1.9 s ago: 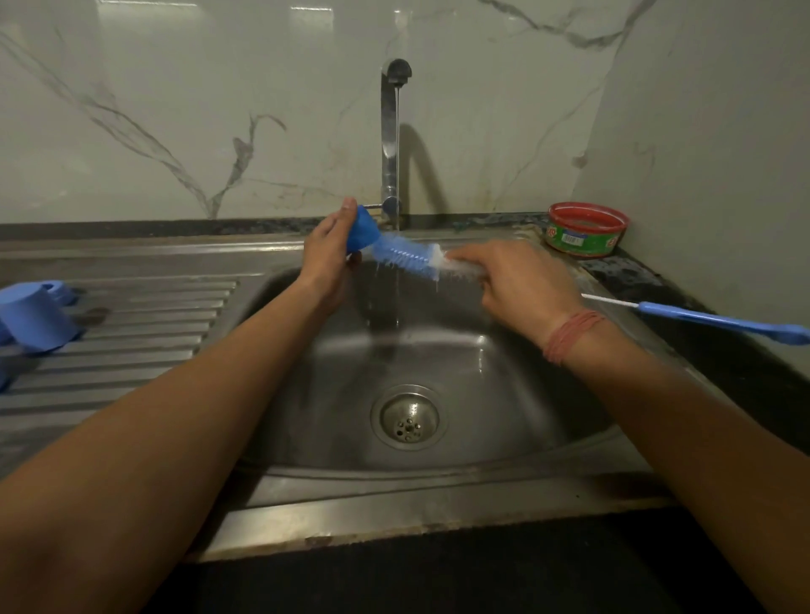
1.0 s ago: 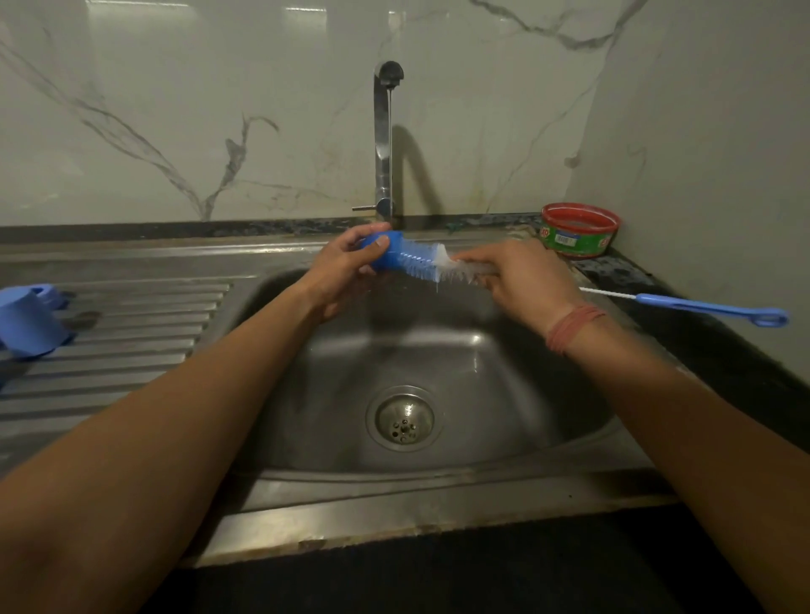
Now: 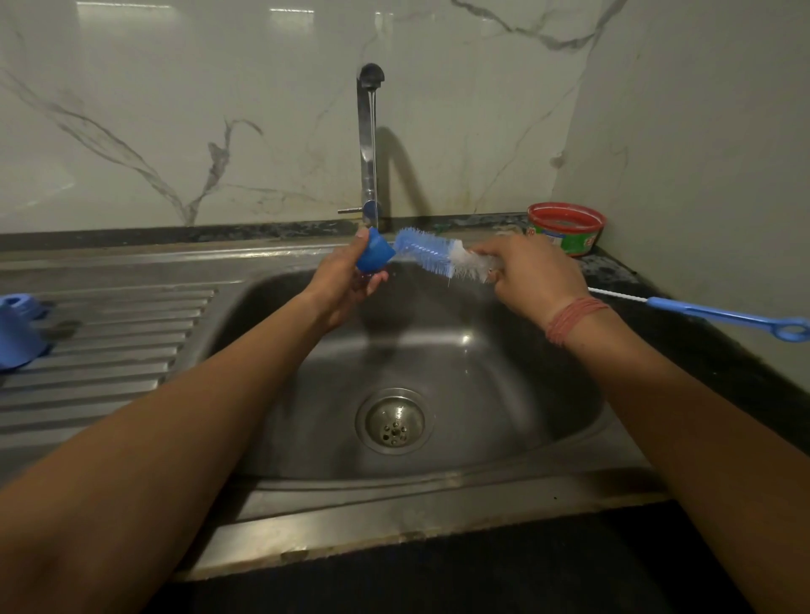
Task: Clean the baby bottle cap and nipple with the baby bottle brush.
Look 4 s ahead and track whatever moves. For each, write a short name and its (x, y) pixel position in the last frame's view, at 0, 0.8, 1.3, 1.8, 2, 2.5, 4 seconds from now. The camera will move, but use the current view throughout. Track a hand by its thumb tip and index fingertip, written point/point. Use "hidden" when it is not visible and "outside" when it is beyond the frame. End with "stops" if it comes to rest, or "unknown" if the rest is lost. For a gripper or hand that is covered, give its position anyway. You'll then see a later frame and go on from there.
blue dome bottle cap: (375, 252) (377, 255) (375, 262) (379, 257) (371, 258) (385, 259) (233, 260)
blue and white bottle brush: (494, 267) (495, 271) (495, 274) (492, 277) (492, 277) (485, 274) (437, 331)
left hand: (368, 236)/(374, 249) (375, 246)/(371, 248) (388, 270)/(370, 250) (385, 256)/(367, 251) (370, 246)/(360, 245) (379, 242)/(387, 251) (243, 270)/(239, 237)
right hand: (493, 270)/(467, 244) (495, 270)/(469, 243) (494, 272)/(464, 247) (491, 279)/(466, 257) (490, 277)/(465, 255) (473, 274)/(446, 251) (426, 339)/(403, 317)

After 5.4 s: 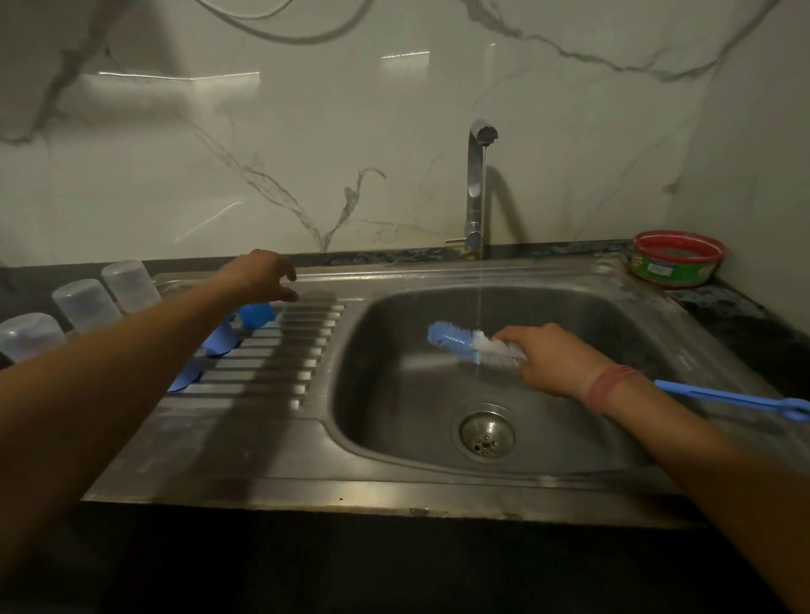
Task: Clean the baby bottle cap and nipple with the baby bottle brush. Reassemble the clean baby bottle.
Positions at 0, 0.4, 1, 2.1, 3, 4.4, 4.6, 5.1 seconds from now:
blue and white bottle brush: (524, 354) (557, 336) (800, 318) outside outside outside outside hidden
metal faucet handle: (459, 241) (459, 241) (459, 241) (459, 241) (462, 232) (479, 228) stops
left hand: (295, 296)/(291, 277) (394, 308)/(396, 290) (451, 337)/(452, 321) (468, 276)/(470, 275) (464, 249)/(475, 239) (447, 315)/(444, 309) (418, 330)/(425, 316) (285, 304)/(295, 290)
right hand: (516, 363)/(491, 338) (550, 345)/(527, 321) outside/(803, 308) (489, 282)/(484, 284) (473, 263)/(484, 223) (478, 297)/(467, 303) (466, 302)/(451, 302) (318, 310)/(304, 301)

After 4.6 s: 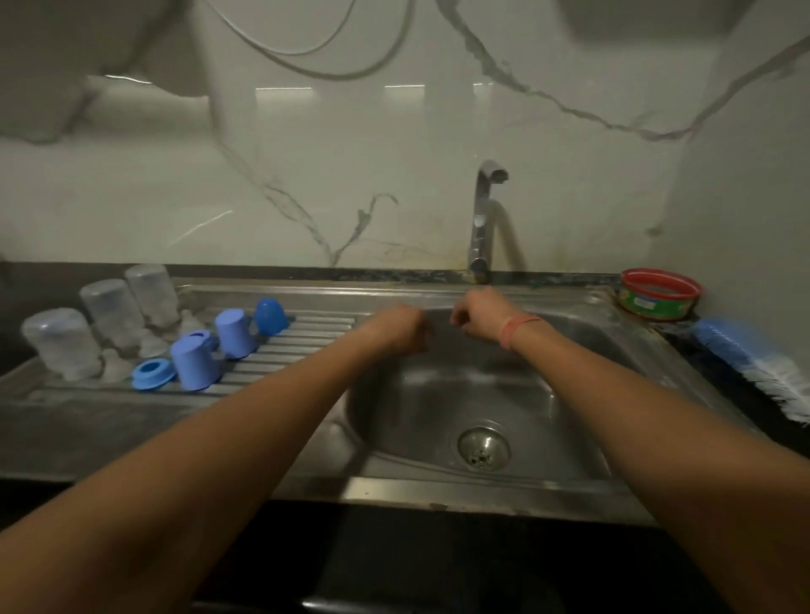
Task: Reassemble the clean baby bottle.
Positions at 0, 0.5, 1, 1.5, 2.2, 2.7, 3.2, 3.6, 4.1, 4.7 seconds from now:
light blue screw ring: (153, 373) (153, 373) (153, 373) (146, 379) (138, 359) (141, 319) (146, 319) (138, 314) stops
clear bottle nipple: (115, 367) (115, 367) (115, 367) hidden hidden (111, 341) (127, 335) (121, 323) (136, 311) (141, 316)
left hand: (421, 346)/(426, 334) (302, 315)/(311, 303) (122, 337)/(140, 322) (95, 358)/(110, 343) (98, 346)/(96, 336) (126, 340)/(122, 337) (153, 339)/(120, 305) (139, 343)/(123, 303) (139, 330)/(126, 298) (136, 323)/(125, 287)
right hand: (466, 323)/(452, 322) (333, 323)/(319, 314) (168, 328)/(159, 322) (130, 376)/(129, 353) (128, 366)/(128, 347) (138, 328)/(131, 304) (145, 334)/(142, 304) (143, 320)/(138, 306) (159, 302)/(148, 302) (150, 313)/(146, 308)

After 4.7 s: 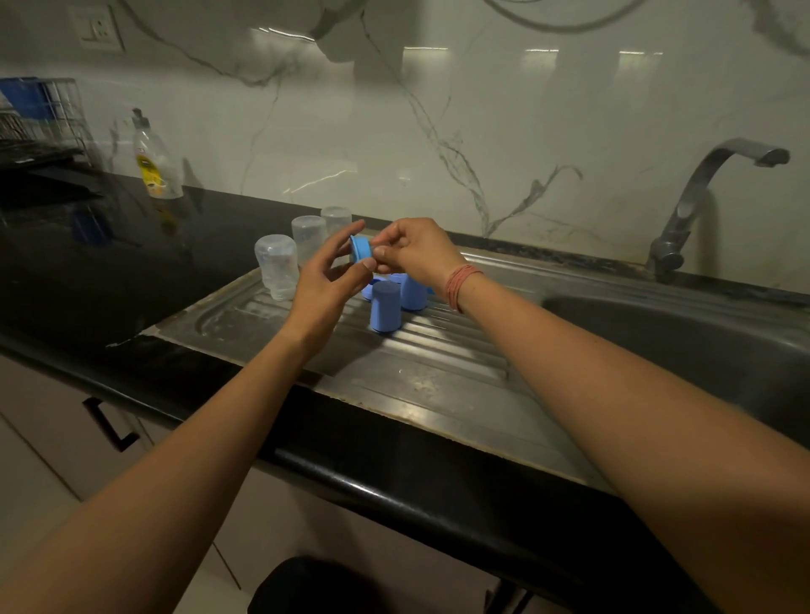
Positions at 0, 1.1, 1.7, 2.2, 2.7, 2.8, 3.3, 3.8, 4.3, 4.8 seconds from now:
light blue screw ring: (361, 251) (358, 265) (352, 266) (361, 262) (347, 261) (348, 264) (337, 260) (337, 257) (347, 262) (335, 266)
clear bottle nipple: (373, 252) (358, 264) (354, 266) (362, 262) (361, 257) (361, 259) (358, 258) (356, 257) (353, 255) hidden
left hand: (370, 258)/(363, 223) (356, 258)/(355, 251) (349, 260)/(349, 249) (364, 266)/(358, 247) (343, 252)/(357, 236) (350, 246)/(365, 244) (346, 244)/(357, 248) (345, 240)/(361, 247) (339, 239)/(367, 246) (324, 236)/(357, 266)
right hand: (377, 251)/(373, 245) (364, 260)/(363, 256) (356, 254)/(355, 251) (354, 267)/(361, 252) (366, 259)/(362, 250) (363, 257)/(364, 255) (362, 258)/(356, 264) (362, 256)/(360, 260) (363, 258)/(351, 255) (343, 263)/(355, 274)

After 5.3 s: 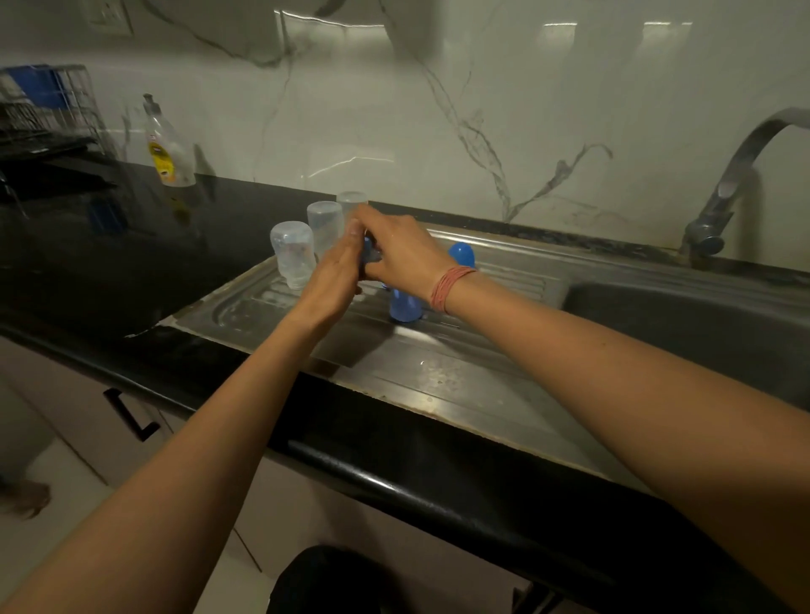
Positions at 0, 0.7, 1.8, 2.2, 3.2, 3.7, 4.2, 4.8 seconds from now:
light blue screw ring: (367, 249) (364, 239) (382, 225) (391, 233) (388, 226) (390, 211) (399, 226) (385, 224)
clear bottle nipple: hidden (379, 238) (398, 219) (401, 219) (410, 219) (408, 207) (409, 213) (410, 220)
clear baby bottle: (294, 252) (281, 234) (347, 241) (353, 237) (352, 238) (353, 224) (361, 224) (346, 236)
left hand: (357, 224)/(382, 234) (307, 223)/(271, 210) (337, 204)/(355, 221) (339, 201)/(358, 214) (340, 202)/(359, 226) (335, 192)/(351, 214) (339, 189)/(343, 199) (331, 201)/(352, 213)
right hand: (357, 266)/(353, 227) (363, 262)/(366, 219) (388, 249)/(375, 206) (374, 209)/(401, 235) (371, 232)/(391, 210) (383, 239)/(384, 194) (383, 188)/(408, 242) (375, 235)/(403, 227)

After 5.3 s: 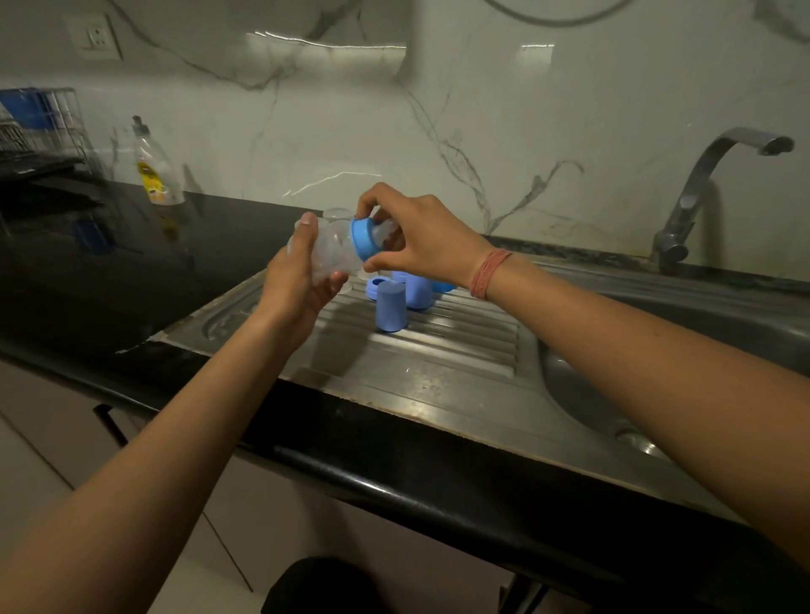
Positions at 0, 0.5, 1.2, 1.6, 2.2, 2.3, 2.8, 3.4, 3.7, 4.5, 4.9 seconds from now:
light blue screw ring: (364, 238) (362, 250) (371, 242) (365, 241) (354, 240) (352, 233) (353, 256) (353, 251) (341, 280) (270, 258) (265, 254)
clear bottle nipple: (385, 230) (381, 245) (392, 236) (388, 235) (369, 221) (367, 212) (369, 248) (366, 238) (355, 270) (267, 240) (262, 236)
clear baby bottle: (329, 251) (327, 255) (332, 245) (325, 249) (333, 259) (330, 254) (328, 268) (328, 262) (316, 293) (276, 289) (272, 285)
left hand: (312, 215)/(336, 231) (309, 217)/(330, 232) (317, 208)/(329, 221) (319, 217)/(325, 227) (379, 277)/(351, 219) (375, 273)/(348, 215) (363, 292)/(356, 234) (365, 288)/(357, 236) (349, 316)/(350, 260) (297, 282)/(269, 251) (279, 254)/(245, 228)
right hand: (362, 267)/(368, 221) (366, 276)/(379, 238) (359, 241)/(379, 225) (363, 251)/(384, 233) (356, 222)/(372, 235) (360, 224)/(363, 219) (364, 260)/(378, 252) (362, 252)/(375, 244) (359, 264)/(369, 268) (382, 310)/(373, 281) (382, 310)/(375, 280)

